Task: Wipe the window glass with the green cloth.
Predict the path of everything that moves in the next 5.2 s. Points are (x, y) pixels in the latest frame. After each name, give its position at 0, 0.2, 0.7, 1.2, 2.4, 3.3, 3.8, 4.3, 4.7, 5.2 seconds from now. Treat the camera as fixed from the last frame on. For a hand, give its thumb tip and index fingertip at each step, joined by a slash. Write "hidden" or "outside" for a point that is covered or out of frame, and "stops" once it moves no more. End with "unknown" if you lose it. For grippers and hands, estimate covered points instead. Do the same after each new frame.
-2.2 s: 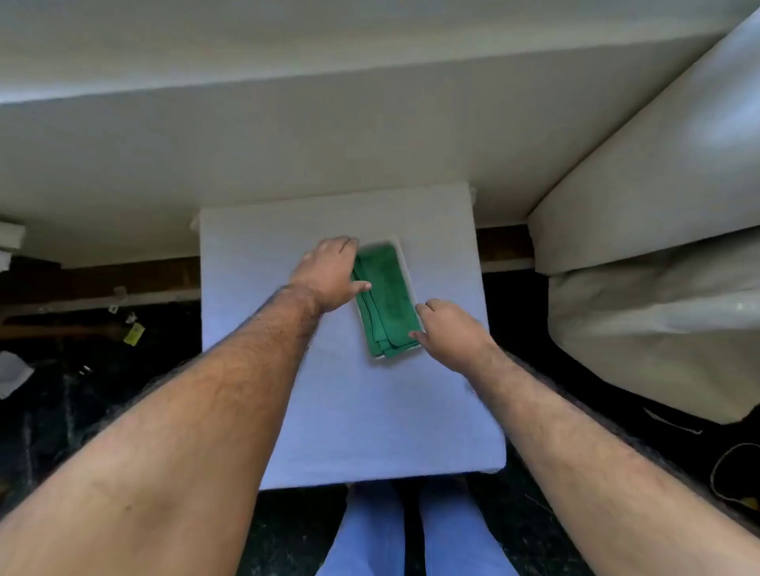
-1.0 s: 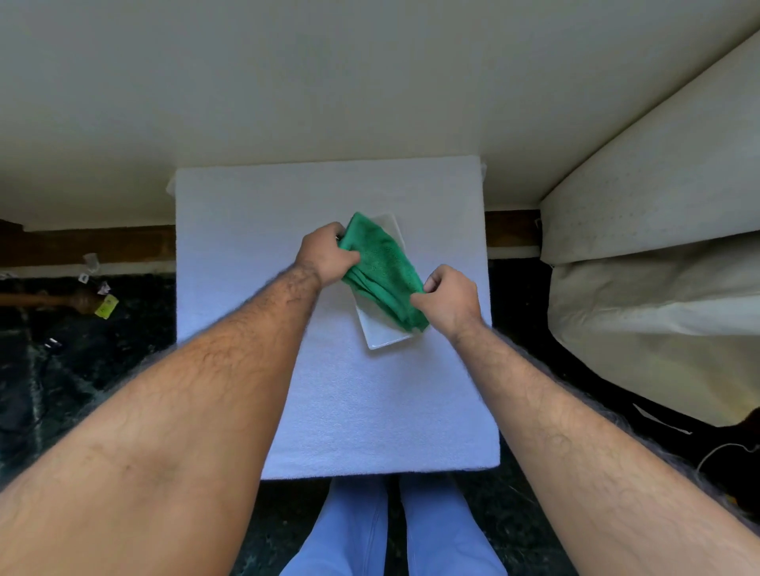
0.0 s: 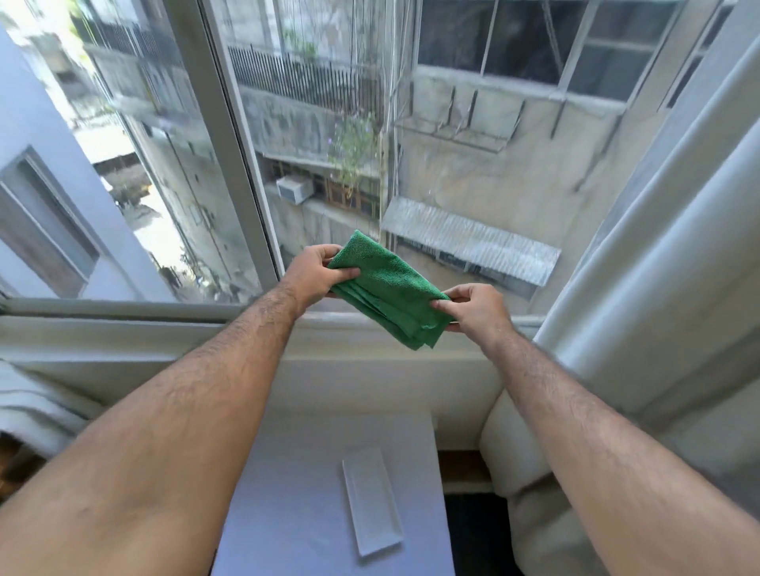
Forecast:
green cloth: (389, 290) (380, 209) outside outside outside outside outside outside outside outside
left hand: (357, 275)/(355, 259) (344, 185)/(344, 166) outside outside outside outside outside outside outside outside
right hand: (433, 308)/(438, 304) (435, 228)/(447, 228) outside outside outside stops

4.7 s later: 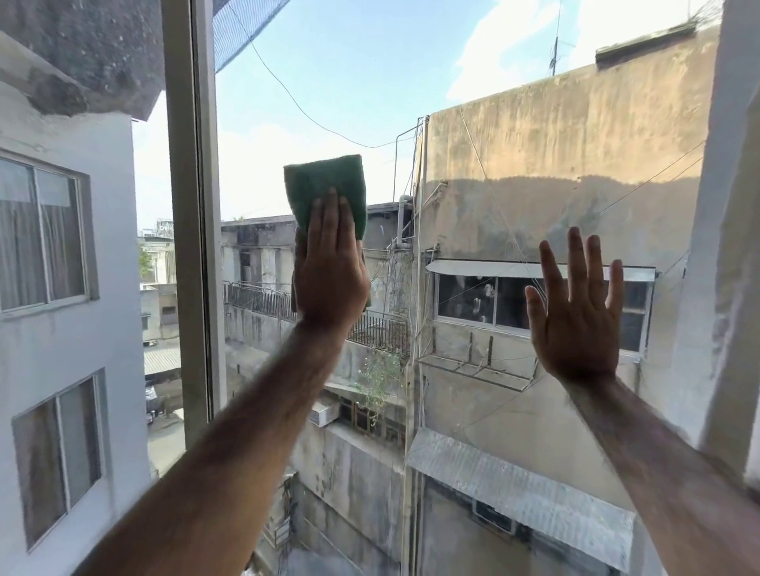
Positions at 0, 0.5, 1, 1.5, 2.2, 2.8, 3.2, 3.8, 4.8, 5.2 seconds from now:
green cloth: (329, 234) (357, 312) (378, 344) (439, 274) (452, 367) (357, 206) (443, 353) (458, 320) (388, 358) (351, 189)
left hand: (348, 242)/(335, 202) (383, 316)/(368, 274) (398, 363)/(390, 318) (460, 288)/(464, 246) (457, 399)/(479, 351) (379, 204)/(354, 176) (452, 380)/(467, 339) (479, 345)/(484, 303) (408, 381)/(407, 340) (381, 190)/(352, 159)

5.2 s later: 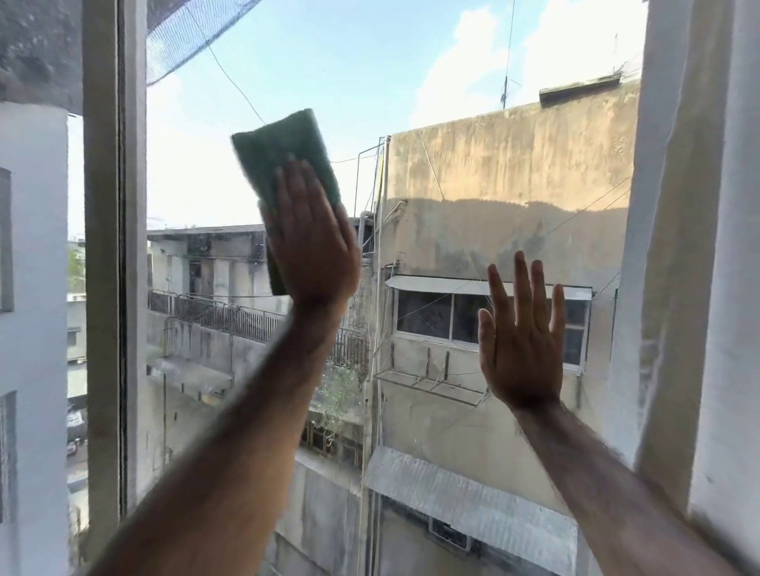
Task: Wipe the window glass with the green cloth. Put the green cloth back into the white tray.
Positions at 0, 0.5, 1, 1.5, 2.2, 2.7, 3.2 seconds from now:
green cloth: (296, 202) (363, 355) (381, 368) (382, 362) (309, 541) outside outside
left hand: (328, 204)/(297, 170) (395, 380)/(387, 331) (387, 332)/(389, 262) (375, 323)/(358, 300) (243, 511)/(232, 514) outside outside
right hand: (490, 305)/(504, 261) (489, 305)/(503, 261) (490, 307)/(503, 263) (412, 357)/(437, 317) (383, 520)/(376, 505) outside outside

